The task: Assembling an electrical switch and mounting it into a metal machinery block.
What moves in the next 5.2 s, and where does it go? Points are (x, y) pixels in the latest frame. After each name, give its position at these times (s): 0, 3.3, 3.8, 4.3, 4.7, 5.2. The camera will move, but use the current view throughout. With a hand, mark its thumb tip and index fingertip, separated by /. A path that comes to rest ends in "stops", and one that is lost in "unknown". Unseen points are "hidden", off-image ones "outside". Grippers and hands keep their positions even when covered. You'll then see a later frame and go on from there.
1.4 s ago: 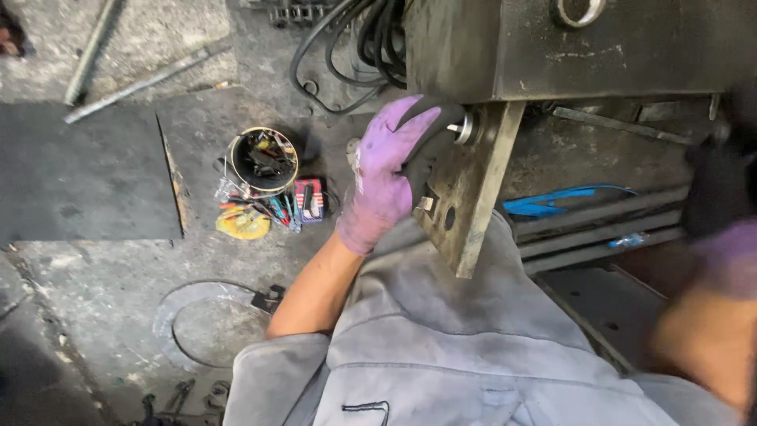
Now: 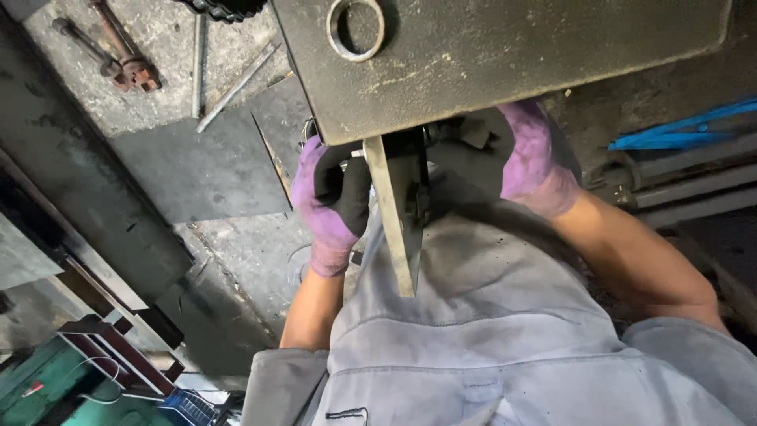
rotary selector switch with silver collar: (361, 154) (400, 145) (412, 158) (412, 143) (375, 132) (377, 129)
left hand: (356, 159)/(348, 145) (391, 160)/(382, 141) (403, 167)/(396, 150) (403, 155)/(393, 137) (379, 144)/(377, 130) (377, 137)/(378, 120)

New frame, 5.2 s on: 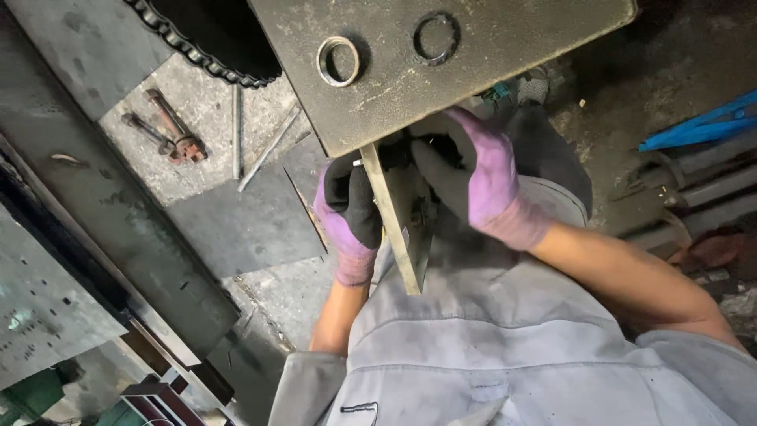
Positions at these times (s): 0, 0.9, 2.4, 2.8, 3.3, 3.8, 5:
rotary selector switch with silver collar: (360, 163) (357, 167) (372, 171) (377, 178) (389, 181) (383, 190) (382, 198)
black ring nut: (435, 38) (435, 38) (442, 158) (407, 172) hidden hidden hidden
left hand: (360, 170)/(360, 156) (360, 172)/(361, 165) (367, 180)/(363, 173) (373, 187)/(364, 175) (383, 193)/(372, 177) (380, 191)/(366, 177) (379, 202)/(362, 190)
right hand: (423, 150)/(428, 115) (438, 143)/(409, 122) (473, 207)/(470, 147) (435, 184)/(440, 138) (433, 222)/(434, 128) (457, 213)/(433, 149) (466, 194)/(454, 140)

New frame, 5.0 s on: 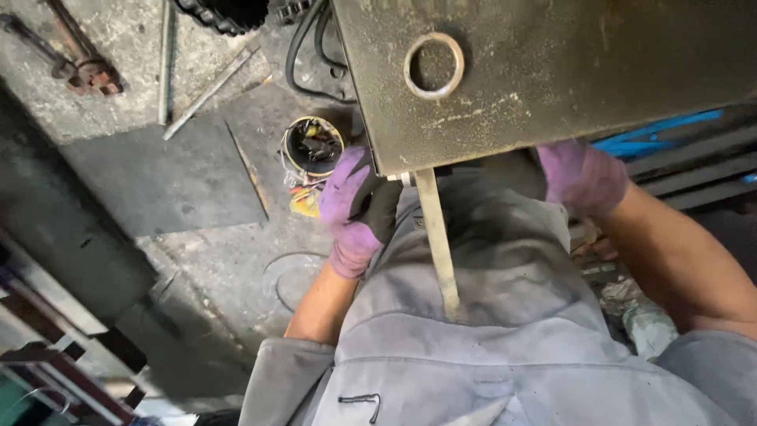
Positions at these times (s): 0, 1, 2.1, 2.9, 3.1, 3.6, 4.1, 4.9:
rotary selector switch with silver collar: (403, 178) (430, 175) (410, 172) (413, 166) (413, 167) (415, 170) (410, 169) (414, 174)
left hand: (396, 180)/(383, 165) (423, 202)/(397, 172) (408, 196)/(378, 166) (400, 194)/(391, 186) (394, 217)/(376, 184) (402, 208)/(382, 163) (391, 209)/(387, 159) (396, 209)/(391, 162)
right hand: (493, 186)/(494, 122) (535, 133)/(482, 101) (573, 151)/(532, 124) (578, 162)/(540, 132) (575, 163)/(541, 131) (566, 166)/(538, 131) (562, 171)/(538, 135) (555, 169)/(538, 131)

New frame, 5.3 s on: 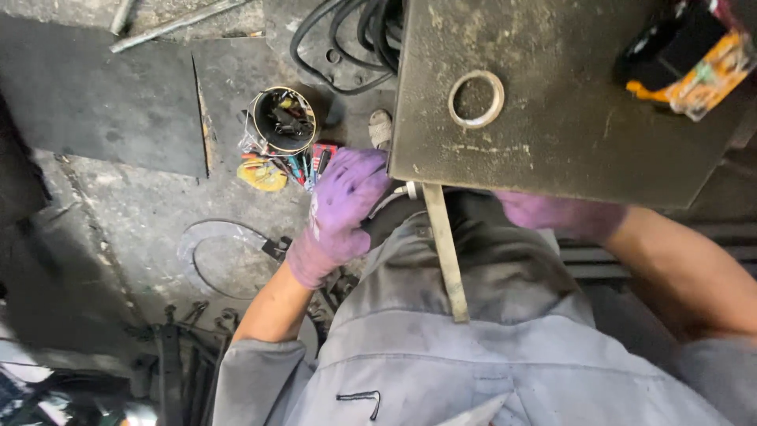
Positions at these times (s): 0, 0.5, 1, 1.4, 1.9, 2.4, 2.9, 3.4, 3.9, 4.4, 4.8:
rotary selector switch with silver collar: (409, 189) (410, 190) (410, 193) (406, 195) (415, 188) (399, 184) (401, 189) (416, 193) (403, 188) (418, 206) (441, 216)
hinged metal door panel: (446, 251) (446, 251) (446, 251) (444, 258) (451, 249) (434, 245) (432, 252) (445, 254) (438, 258) (458, 279) (475, 292)
left hand: (385, 223)/(388, 175) (388, 219)/(391, 174) (386, 225)/(393, 185) (391, 204)/(388, 174) (395, 190)/(397, 172) (381, 200)/(389, 162) (376, 200)/(386, 171) (391, 193)/(399, 169) (390, 208)/(392, 179) (407, 218)/(419, 193) (438, 235)/(442, 194)
right hand: (515, 208)/(516, 173) (487, 199)/(489, 151) (481, 200)/(485, 152) (467, 175)/(455, 144) (461, 178)/(451, 149) (470, 178)/(461, 152) (488, 188)/(479, 165) (463, 194)/(461, 165) (499, 191)/(515, 152) (500, 204)/(525, 161) (497, 232)/(525, 180)

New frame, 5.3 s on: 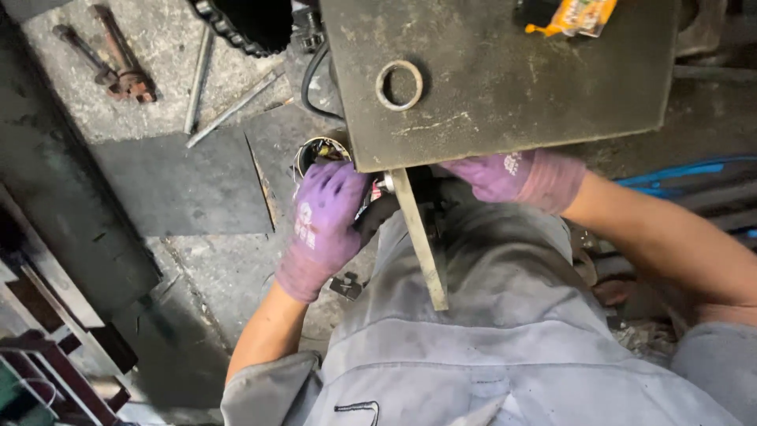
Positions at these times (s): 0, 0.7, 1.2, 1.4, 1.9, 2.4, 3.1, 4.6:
rotary selector switch with silver collar: (386, 183) (382, 194) (367, 188) (369, 182) (387, 193) (392, 178) (394, 174) (413, 169)
hinged metal door panel: (420, 239) (405, 243) (423, 231) (418, 227) (444, 231) (446, 220) (455, 225) (455, 225)
left hand: (393, 204)/(371, 165) (355, 209)/(357, 174) (356, 222)/(340, 173) (353, 205)/(346, 164) (372, 213)/(371, 183) (396, 204)/(359, 167) (380, 203)/(370, 180) (418, 191)/(405, 150)
right hand: (454, 156)/(436, 144) (469, 211)/(452, 182) (479, 195)/(456, 163) (473, 180)/(455, 146) (458, 155)/(451, 120) (478, 163)/(460, 131) (517, 170)/(508, 118) (467, 188)/(459, 132)

